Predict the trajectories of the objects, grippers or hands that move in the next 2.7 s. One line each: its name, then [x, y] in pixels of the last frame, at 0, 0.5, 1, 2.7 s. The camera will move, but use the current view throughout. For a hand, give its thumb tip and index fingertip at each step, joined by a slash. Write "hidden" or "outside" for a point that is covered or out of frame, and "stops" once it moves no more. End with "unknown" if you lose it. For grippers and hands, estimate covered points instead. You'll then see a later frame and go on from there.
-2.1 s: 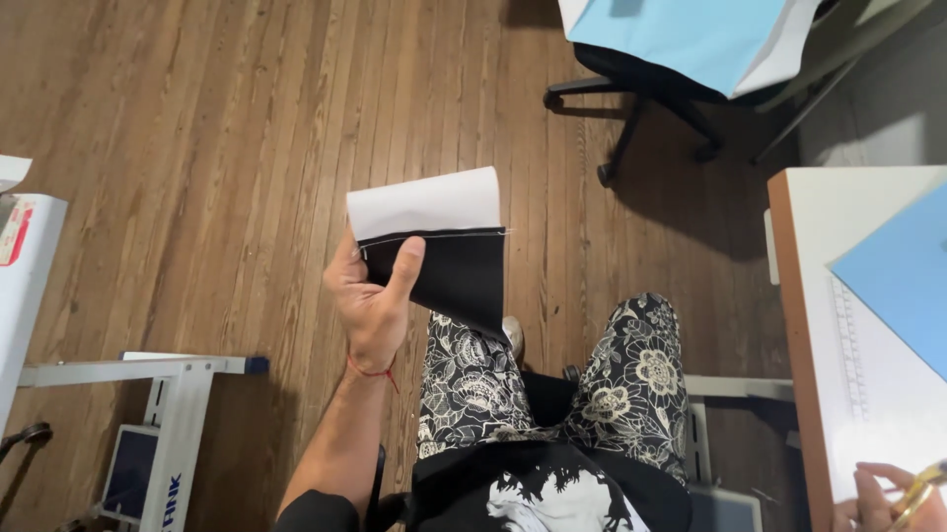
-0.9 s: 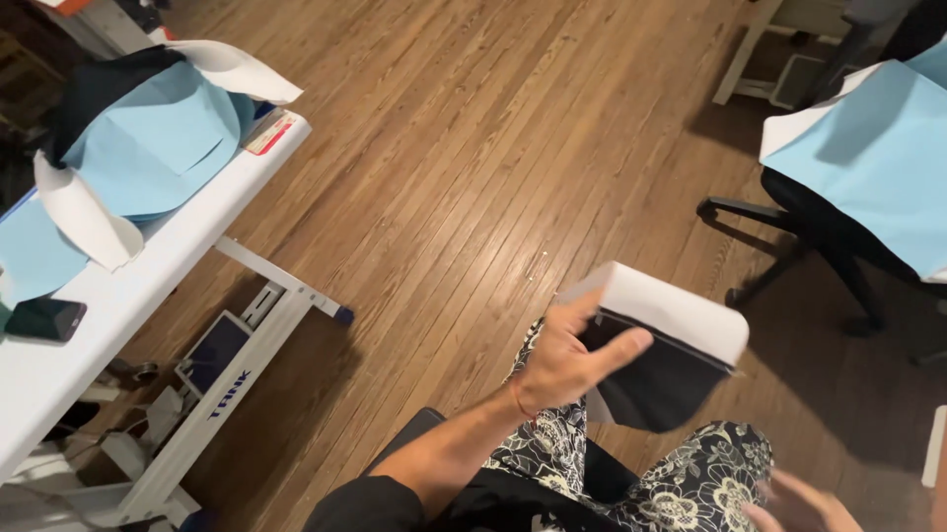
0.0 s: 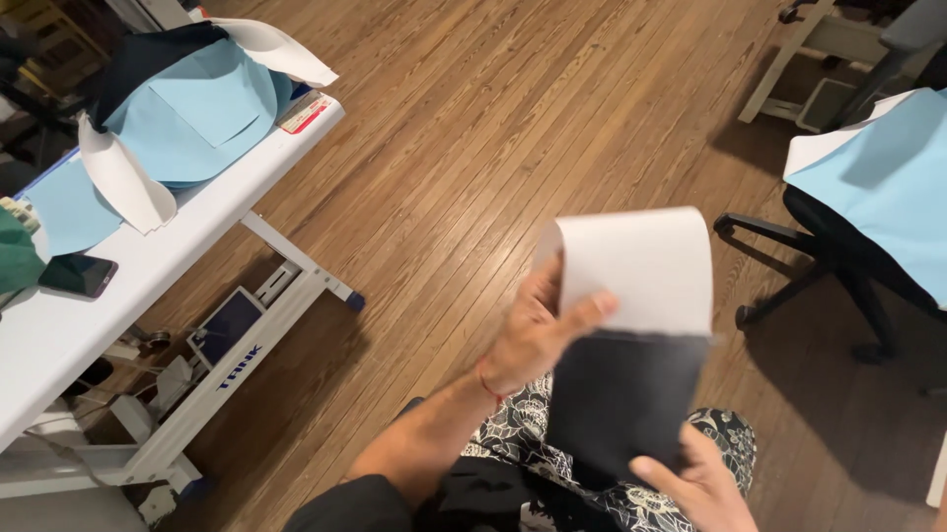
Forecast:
black and white sewn fabric strip: [624, 387] [511, 328] [581, 355] [703, 416]
left hand: [605, 302]/[609, 241] [402, 157]/[375, 117] [348, 138]/[329, 102] [560, 442]/[542, 376]
right hand: [634, 462]/[627, 424] [590, 482]/[595, 478] [678, 444]/[670, 413] [722, 411]/[739, 384]

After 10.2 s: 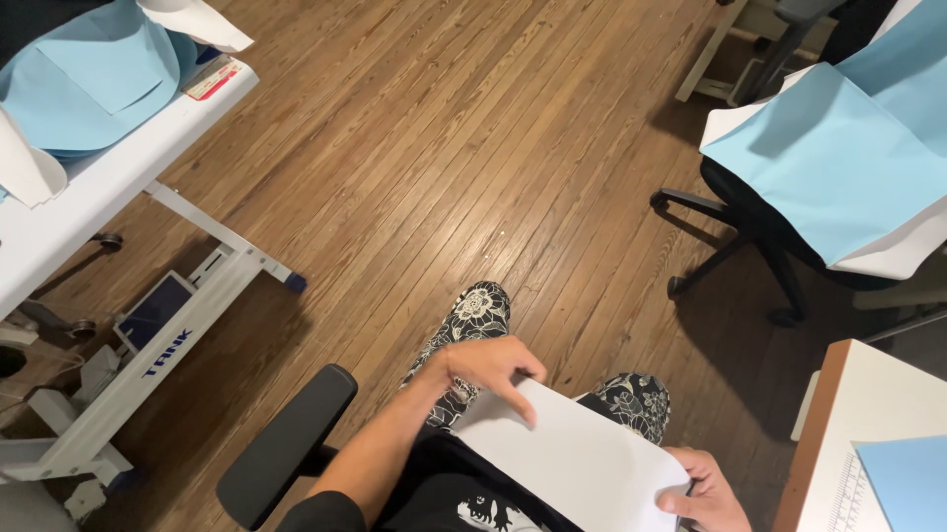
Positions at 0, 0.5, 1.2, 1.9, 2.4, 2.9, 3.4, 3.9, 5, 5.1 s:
black and white sewn fabric strip: [580, 461] [572, 415] [532, 381] [530, 369] [522, 383] [522, 369] [519, 368] [567, 382] [603, 327] [596, 332]
left hand: [530, 421]/[520, 397] [469, 316]/[467, 314] [479, 283]/[481, 277] [457, 300]/[456, 296] [429, 269]/[429, 263] [430, 245]/[425, 241] [427, 257]/[425, 255] outside [563, 515]/[555, 511] [574, 510]/[573, 496]
right hand: [659, 501]/[632, 475] [644, 466]/[629, 445] [600, 439]/[589, 433] [611, 415]/[601, 398] [620, 414]/[617, 407] [629, 415]/[637, 414] [606, 432]/[611, 417] [641, 308]/[666, 299] [714, 255]/[705, 225] [676, 250]/[687, 235]

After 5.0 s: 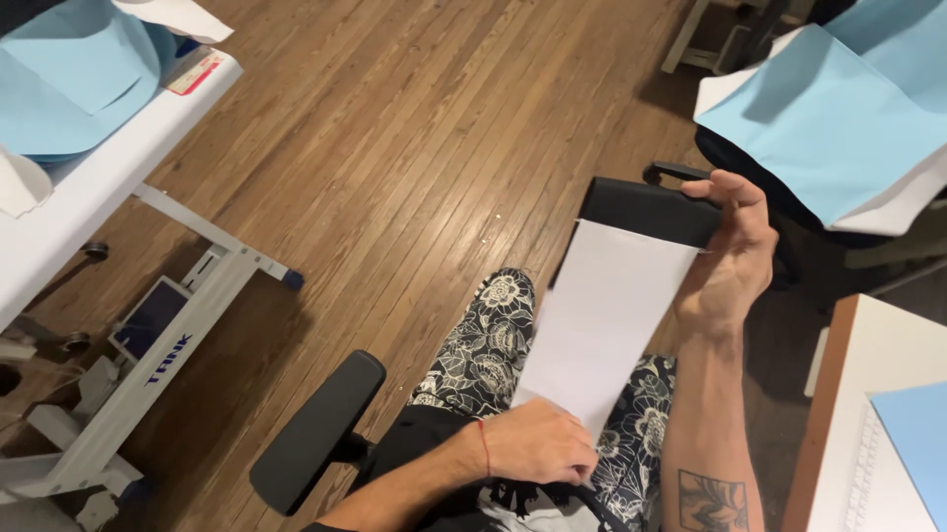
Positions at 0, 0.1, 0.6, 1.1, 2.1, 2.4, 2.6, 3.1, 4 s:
black and white sewn fabric strip: [618, 296] [614, 300] [544, 334] [519, 300] [495, 302] [497, 298] [531, 284] [551, 298] [503, 190]
left hand: [587, 482]/[578, 479] [600, 476]/[597, 462] [469, 246]/[549, 271] [376, 118]/[380, 90] unknown
right hand: [731, 214]/[720, 185] [693, 212]/[703, 196] [592, 383]/[585, 348] [620, 391]/[617, 322] [574, 380]/[586, 380] [576, 370]/[571, 374] [589, 343]/[577, 323] [560, 334]/[591, 264] [527, 364]/[529, 335]

